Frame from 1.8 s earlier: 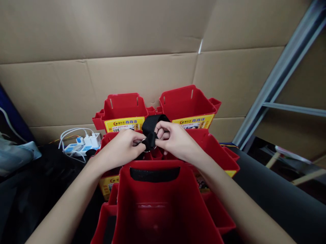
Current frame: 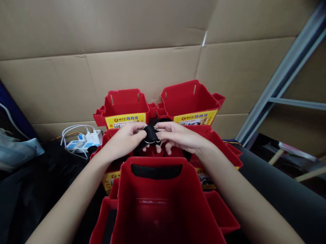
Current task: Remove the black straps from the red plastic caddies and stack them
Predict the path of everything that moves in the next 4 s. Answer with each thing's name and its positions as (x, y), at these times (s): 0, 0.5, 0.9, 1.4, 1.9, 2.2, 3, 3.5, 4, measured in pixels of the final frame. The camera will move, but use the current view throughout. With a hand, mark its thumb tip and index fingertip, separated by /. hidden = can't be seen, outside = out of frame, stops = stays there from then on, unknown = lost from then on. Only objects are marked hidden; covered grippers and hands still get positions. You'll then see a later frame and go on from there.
black strap with metal rings: (150, 134) (149, 135) (146, 133) (155, 130) (154, 141) (147, 134) (153, 137) (157, 139) (158, 140)
left hand: (145, 135)/(152, 138) (145, 134)/(157, 131) (142, 131)/(154, 126) (138, 134)/(152, 128) (142, 138)/(156, 129) (143, 135)/(154, 126) (146, 138)/(159, 126) (152, 135)/(164, 120) (149, 135)/(147, 134)
right hand: (154, 136)/(152, 134) (156, 135)/(155, 129) (153, 135)/(154, 130) (171, 120)/(171, 118) (153, 140)/(151, 134) (162, 140)/(152, 141) (155, 135)/(154, 135) (154, 133)/(149, 126) (152, 132)/(155, 131)

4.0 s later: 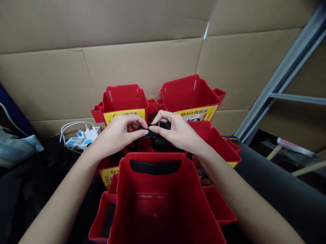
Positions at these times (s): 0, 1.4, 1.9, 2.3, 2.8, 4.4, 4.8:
black strap with metal rings: (157, 136) (149, 128) (147, 116) (160, 136) (162, 145) (157, 149) (136, 179)
left hand: (148, 130)/(146, 130) (138, 129)/(136, 134) (118, 112)/(116, 117) (128, 114)/(133, 118) (154, 134)/(149, 131) (111, 145)/(119, 133) (137, 137)/(146, 123)
right hand: (151, 127)/(154, 127) (157, 124)/(158, 128) (186, 115)/(171, 107) (193, 106)/(176, 96) (157, 146)/(158, 147) (150, 140)/(149, 147) (159, 221)/(147, 235)

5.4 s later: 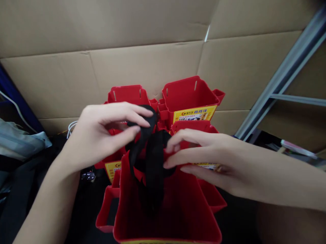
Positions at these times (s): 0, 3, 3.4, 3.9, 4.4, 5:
red plastic caddy with yellow label: (163, 200) (305, 168) (249, 136) (243, 133) stops
black strap with metal rings: (152, 156) (236, 118) stops
left hand: (139, 131)/(152, 126) (139, 242)/(155, 223) (136, 239)/(156, 223) (136, 227)/(155, 211) (140, 208)/(155, 197) (141, 208)/(155, 196)
right hand: (185, 163)/(166, 164) outside/(319, 176) (264, 140)/(263, 139) (258, 131)/(252, 125) (160, 212)/(148, 185) (163, 204)/(152, 183)

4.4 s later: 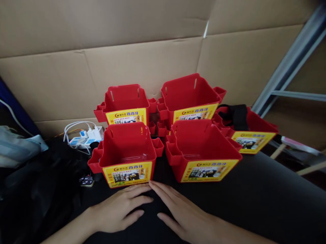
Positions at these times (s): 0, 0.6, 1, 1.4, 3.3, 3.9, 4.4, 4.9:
red plastic caddy with yellow label: (203, 150) (203, 150) (203, 150) (205, 152) (199, 201) (204, 205) stops
black strap with metal rings: hidden hidden hidden hidden (65, 138) (103, 118) (176, 98) (190, 150)
left hand: (141, 214)/(156, 201) (141, 213)/(156, 199) (141, 213)/(156, 200) (140, 214)/(155, 201) (69, 126)/(66, 127) (110, 105)/(115, 92) (112, 133)/(113, 135) (154, 126)/(160, 126)
right hand: (161, 217)/(148, 189) (164, 208)/(152, 186) (167, 204)/(154, 191) (210, 173)/(206, 164) (194, 191)/(172, 179) (171, 151)/(161, 105) (231, 78)/(229, 82) (190, 129)/(178, 130)

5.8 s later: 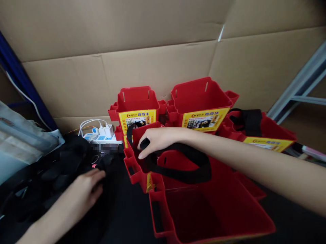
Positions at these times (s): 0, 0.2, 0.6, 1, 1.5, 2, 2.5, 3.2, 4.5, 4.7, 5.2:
red plastic caddy with yellow label: (143, 161) (143, 161) (143, 161) (143, 161) (143, 161) (141, 154) (136, 152) (140, 150) stops
black strap with metal rings: (176, 159) (170, 161) (165, 88) (179, 116) (205, 122) (207, 131) (190, 130) (196, 128) (196, 135) (197, 133) (202, 120)
pile of black straps: (53, 176) (55, 171) (86, 163) stops
smartphone: (99, 161) (99, 161) (103, 165) (109, 167) stops
left hand: (98, 182)/(106, 179) (55, 133)/(55, 129) (112, 150)/(109, 142) (111, 119)/(117, 112) (174, 121)/(180, 108) (123, 163)/(121, 168) (127, 152)/(126, 156) (198, 137)/(190, 135) (186, 139)/(175, 152) (203, 135)/(200, 125) (169, 119)/(163, 122)
right hand: (139, 158)/(144, 155) (141, 150)/(142, 151) (174, 65)/(169, 57) (194, 92)/(183, 87) (216, 102)/(208, 98) (209, 115)/(201, 108) (193, 121)/(186, 115) (198, 120)/(200, 123) (211, 133)/(215, 134) (197, 135)/(194, 134) (252, 113)/(238, 106)

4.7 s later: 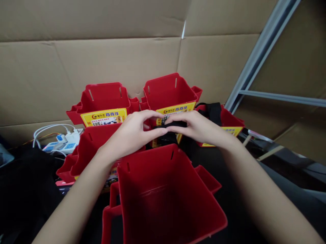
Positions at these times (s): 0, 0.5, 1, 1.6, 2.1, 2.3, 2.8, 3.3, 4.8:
red plastic caddy with yellow label: (167, 195) (167, 195) (167, 195) (167, 195) (167, 195) (166, 196) (150, 203) (150, 204) (158, 211)
black strap with metal rings: (166, 129) (170, 114) (205, 109) (155, 134) (155, 138) (174, 141) (179, 148) (176, 147) (184, 150)
left hand: (169, 130)/(167, 120) (138, 116)/(134, 120) (156, 124)/(152, 115) (163, 125)/(156, 115) (164, 131)/(154, 120) (165, 155)/(161, 146) (150, 161)/(150, 164) (150, 159)/(150, 163) (178, 174)/(161, 175)
right hand: (166, 130)/(164, 130) (210, 105)/(200, 99) (214, 93)/(199, 91) (165, 126)/(154, 118) (165, 129)/(157, 128) (169, 137)/(163, 138) (169, 155)/(165, 159) (168, 154)/(162, 154) (176, 156)/(165, 153)

